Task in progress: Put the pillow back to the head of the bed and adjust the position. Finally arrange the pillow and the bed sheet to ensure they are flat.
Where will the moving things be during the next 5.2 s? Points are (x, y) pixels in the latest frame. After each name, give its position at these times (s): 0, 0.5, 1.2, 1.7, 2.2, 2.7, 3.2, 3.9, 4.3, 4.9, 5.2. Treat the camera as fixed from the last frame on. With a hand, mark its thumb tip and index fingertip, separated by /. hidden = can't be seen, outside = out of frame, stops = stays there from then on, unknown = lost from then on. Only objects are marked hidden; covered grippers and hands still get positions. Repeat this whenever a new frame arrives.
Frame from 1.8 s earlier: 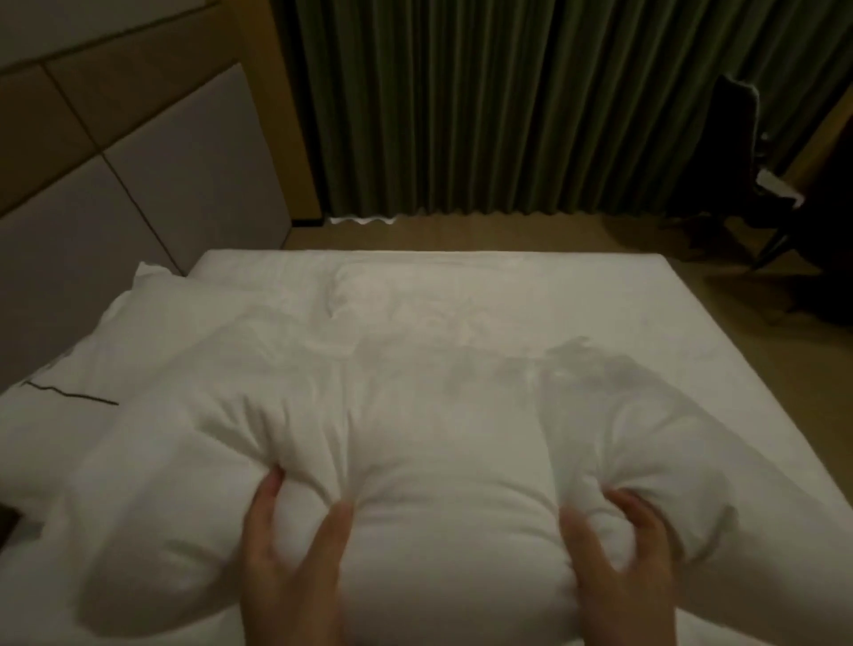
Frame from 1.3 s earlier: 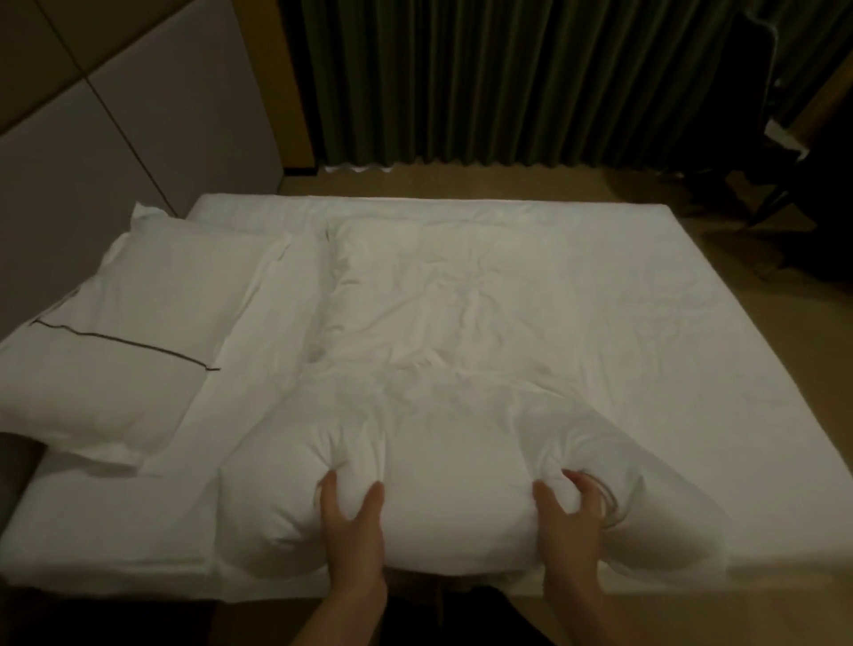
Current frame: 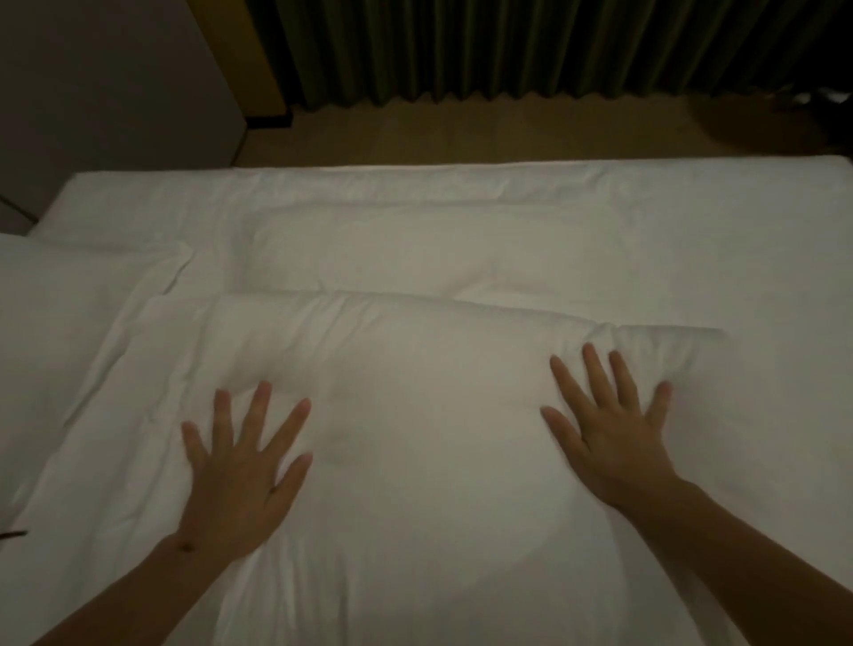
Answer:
plain white pillow: (440, 466) (440, 488) (437, 486) (446, 506) outside outside (435, 566) (436, 496) (413, 499) (413, 558) (421, 543)
left hand: (301, 456)/(297, 408) (312, 447)/(306, 400) (312, 635)/(238, 602) (285, 638)/(212, 588) unknown
right hand: (554, 407)/(562, 357) (538, 398)/(549, 360) (515, 623)/outside outside unknown

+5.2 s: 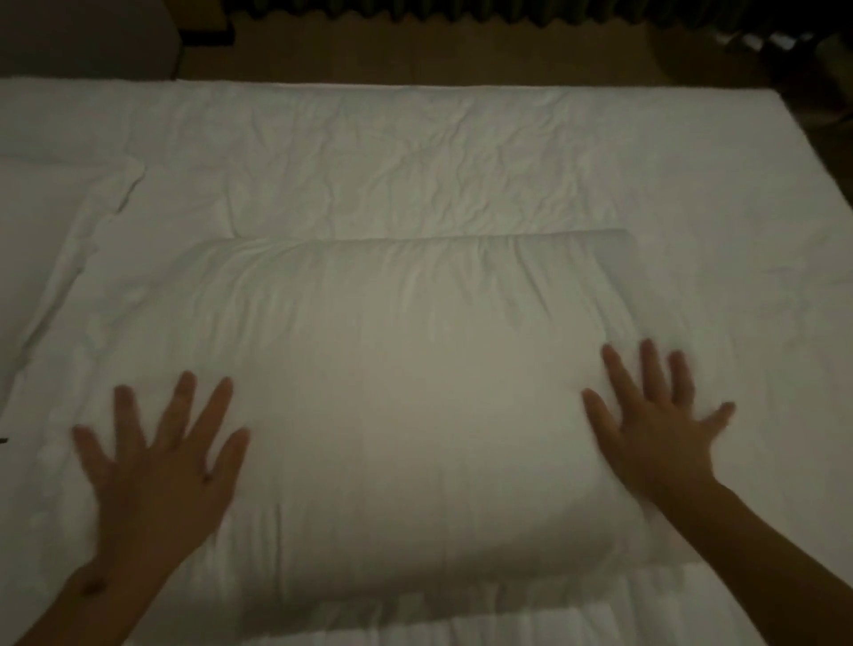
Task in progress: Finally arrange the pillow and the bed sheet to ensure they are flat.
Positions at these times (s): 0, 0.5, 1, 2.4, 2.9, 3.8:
plain white pillow: (393, 413) (403, 421) (401, 374) (401, 374) (402, 390) (402, 419)
white pillow with brown stripe: (40, 253) (40, 253) (40, 253) outside (335, 45) (428, 145)
left hand: (242, 436)/(228, 385) (234, 463)/(219, 406) outside outside (42, 172)/(21, 108) (180, 447)/(175, 367)
right hand: (592, 394)/(616, 347) (586, 427)/(602, 385) outside outside (234, 216)/(300, 163) (497, 381)/(524, 330)

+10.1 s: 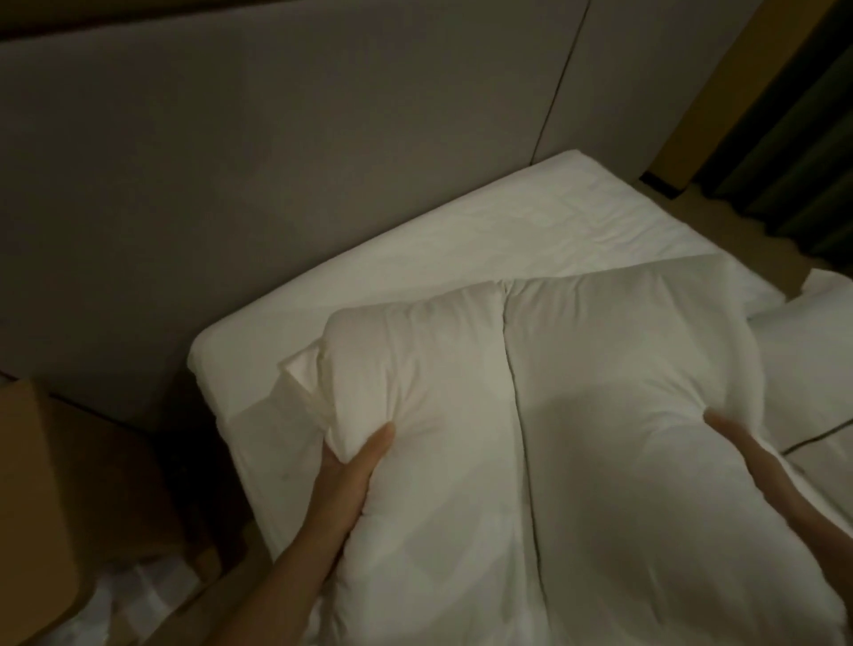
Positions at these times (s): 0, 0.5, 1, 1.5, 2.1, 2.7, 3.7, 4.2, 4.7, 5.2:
plain white pillow: (546, 459) (603, 319) (494, 199) (453, 232) (459, 256) (676, 288) stops
white pillow with brown stripe: (810, 393) (810, 393) (810, 393) (810, 393) (810, 393) (810, 393) outside outside outside outside
left hand: (394, 425)/(345, 409) (449, 314)/(378, 279) (384, 249)/(294, 269) (426, 274)/(403, 235) (439, 323)/(414, 288) (852, 542)/(846, 482) outside outside outside outside

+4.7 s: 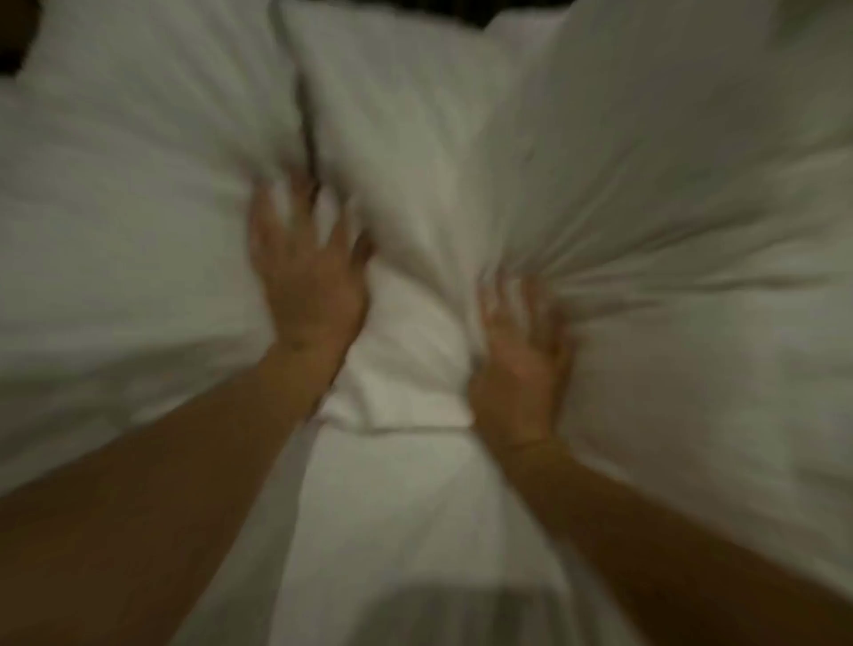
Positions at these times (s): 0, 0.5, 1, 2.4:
white pillow with brown stripe: (433, 233) (447, 265) hidden hidden
left hand: (359, 226)/(338, 204) (286, 423)/(264, 350) unknown
right hand: (482, 354)/(490, 280) (581, 435)/(556, 345) unknown

